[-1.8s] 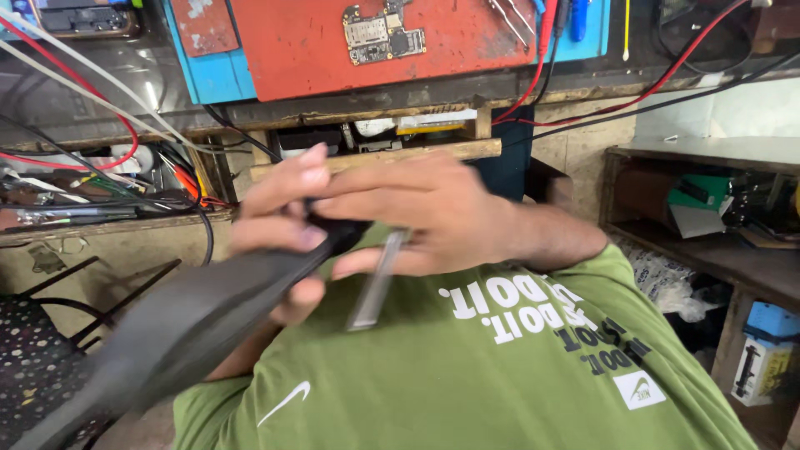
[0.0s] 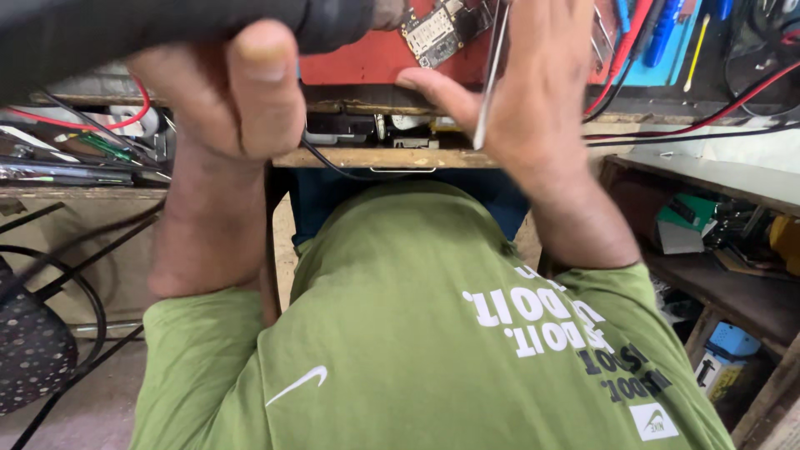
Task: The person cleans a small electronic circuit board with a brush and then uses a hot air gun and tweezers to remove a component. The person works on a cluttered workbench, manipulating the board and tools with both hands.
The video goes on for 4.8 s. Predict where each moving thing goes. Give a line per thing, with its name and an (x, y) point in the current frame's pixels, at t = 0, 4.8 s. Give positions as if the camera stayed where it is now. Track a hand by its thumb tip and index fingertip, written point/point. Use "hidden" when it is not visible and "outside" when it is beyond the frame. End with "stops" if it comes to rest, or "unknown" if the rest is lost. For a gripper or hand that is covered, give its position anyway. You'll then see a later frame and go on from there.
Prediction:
black hot air gun: (150, 22) (421, 13)
curved metal tweezers: (491, 69) (601, 38)
left hand: (275, 44)/(271, 19) outside/(381, 11)
right hand: (431, 83)/outside (526, 32)/(566, 20)

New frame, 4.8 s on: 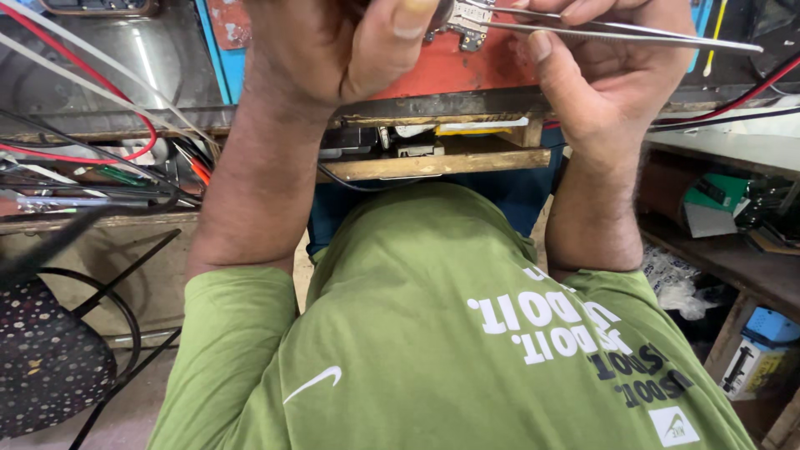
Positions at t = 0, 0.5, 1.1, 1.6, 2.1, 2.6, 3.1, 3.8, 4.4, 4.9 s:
black hot air gun: (432, 18) (340, 8) outside outside outside (148, 10) (155, 9) (164, 14) (230, 5) (641, 2)
curved metal tweezers: (619, 31) (620, 38) (609, 37) (607, 39) (605, 38) (602, 43) (603, 35) (600, 41) (603, 49) (710, 138)
right hand: (540, 30)/(581, 15) (528, 35)/(576, 23) (526, 36)/(572, 13) (526, 36)/(571, 16) (522, 40)/(564, 19) (519, 39)/(558, 19) (523, 34)/(568, 9) (520, 40)/(562, 19) (532, 44)/(577, 23) (664, 128)/(706, 124)

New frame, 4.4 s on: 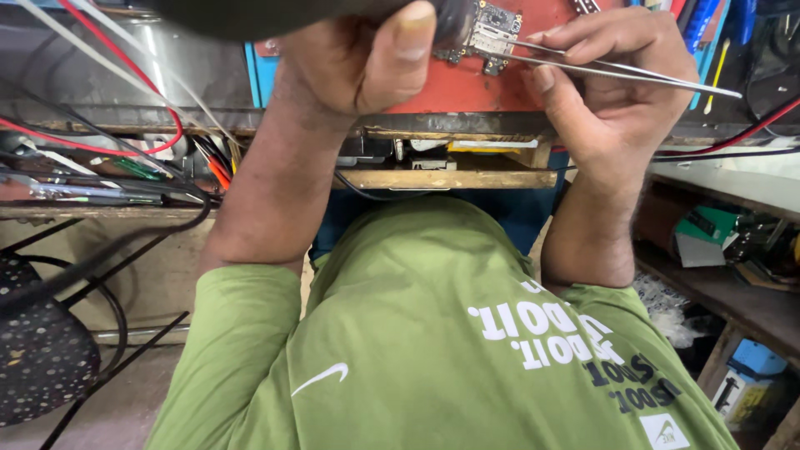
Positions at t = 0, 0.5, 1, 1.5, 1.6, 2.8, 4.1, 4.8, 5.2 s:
black hot air gun: (262, 13) (656, 30) (464, 16) (235, 23) (207, 30) (191, 19) (201, 32) (219, 21) (210, 24)
curved metal tweezers: (615, 71) (712, 159) (661, 112) (612, 65) (615, 65) (612, 63) stops
left hand: (420, 24)/(414, 29) (634, 87)/(622, 4) (514, 27)/(503, 39) (408, 27)/(407, 29) (395, 21)/(390, 17) (386, 22)/(383, 5) (400, 33)/(402, 18) (405, 27)/(402, 12) (405, 26)/(398, 23)
right hand: (547, 62)/(592, 45) (667, 148)/(708, 146) (594, 96)/(637, 90) (537, 63)/(579, 44) (537, 60)/(581, 42) (536, 59)/(579, 48) (536, 60)/(583, 42) stops

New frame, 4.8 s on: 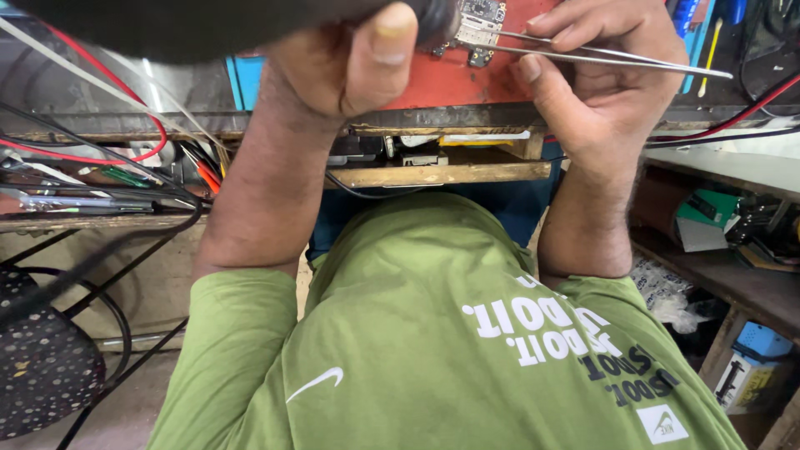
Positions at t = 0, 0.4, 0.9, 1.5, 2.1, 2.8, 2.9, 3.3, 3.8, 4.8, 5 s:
black hot air gun: (206, 25) (198, 28) (181, 42) (187, 21) (177, 39) (216, 38) (180, 35) (186, 35) (183, 28) (181, 41) (189, 25)
left hand: (392, 27)/(389, 12) (392, 26)/(385, 23) (380, 26)/(391, 13) (383, 14)/(387, 17) (377, 25)/(389, 13) (393, 32)/(390, 12) (378, 23)/(386, 9) (388, 23)/(399, 11) (383, 16)/(394, 10) (373, 30)/(391, 19) (379, 19)/(387, 17)

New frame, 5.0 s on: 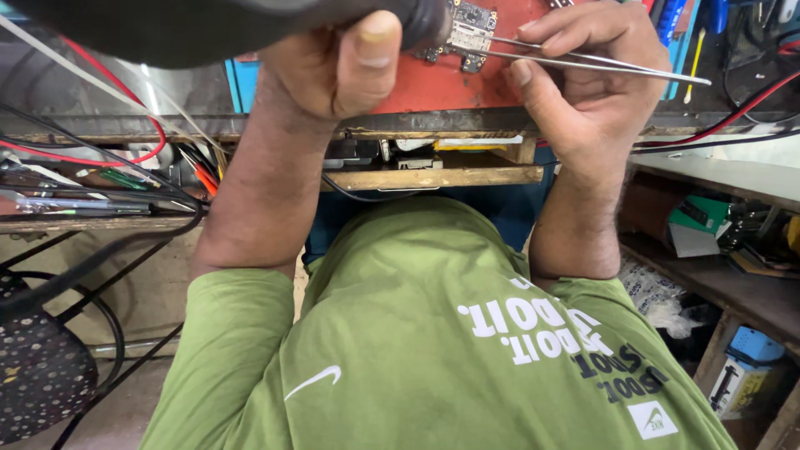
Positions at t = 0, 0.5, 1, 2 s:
black hot air gun: (200, 27) (194, 41) (177, 36) (208, 31)
left hand: (385, 25)/(392, 24) (377, 38)/(387, 33) (370, 26)/(372, 23) (384, 27)/(379, 27)

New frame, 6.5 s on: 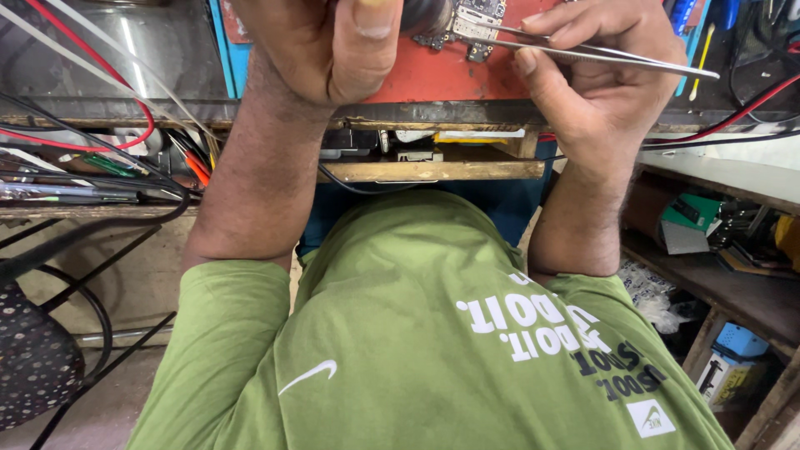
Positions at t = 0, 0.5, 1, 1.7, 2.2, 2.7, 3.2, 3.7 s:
black hot air gun: hidden hidden hidden (166, 47) (168, 123) (164, 286) (157, 272) (137, 309)
curved metal tweezers: (598, 53) (614, 51) (644, 60) (653, 89) (714, 122) (545, 71) (595, 46) hidden
right hand: (527, 48)/(569, 34) (542, 42)/(596, 25) (591, 35)/(641, 29) (614, 72)/(657, 82) (646, 86)/(694, 79) (491, 75)/(535, 16) (578, 27)/(586, 18) unknown

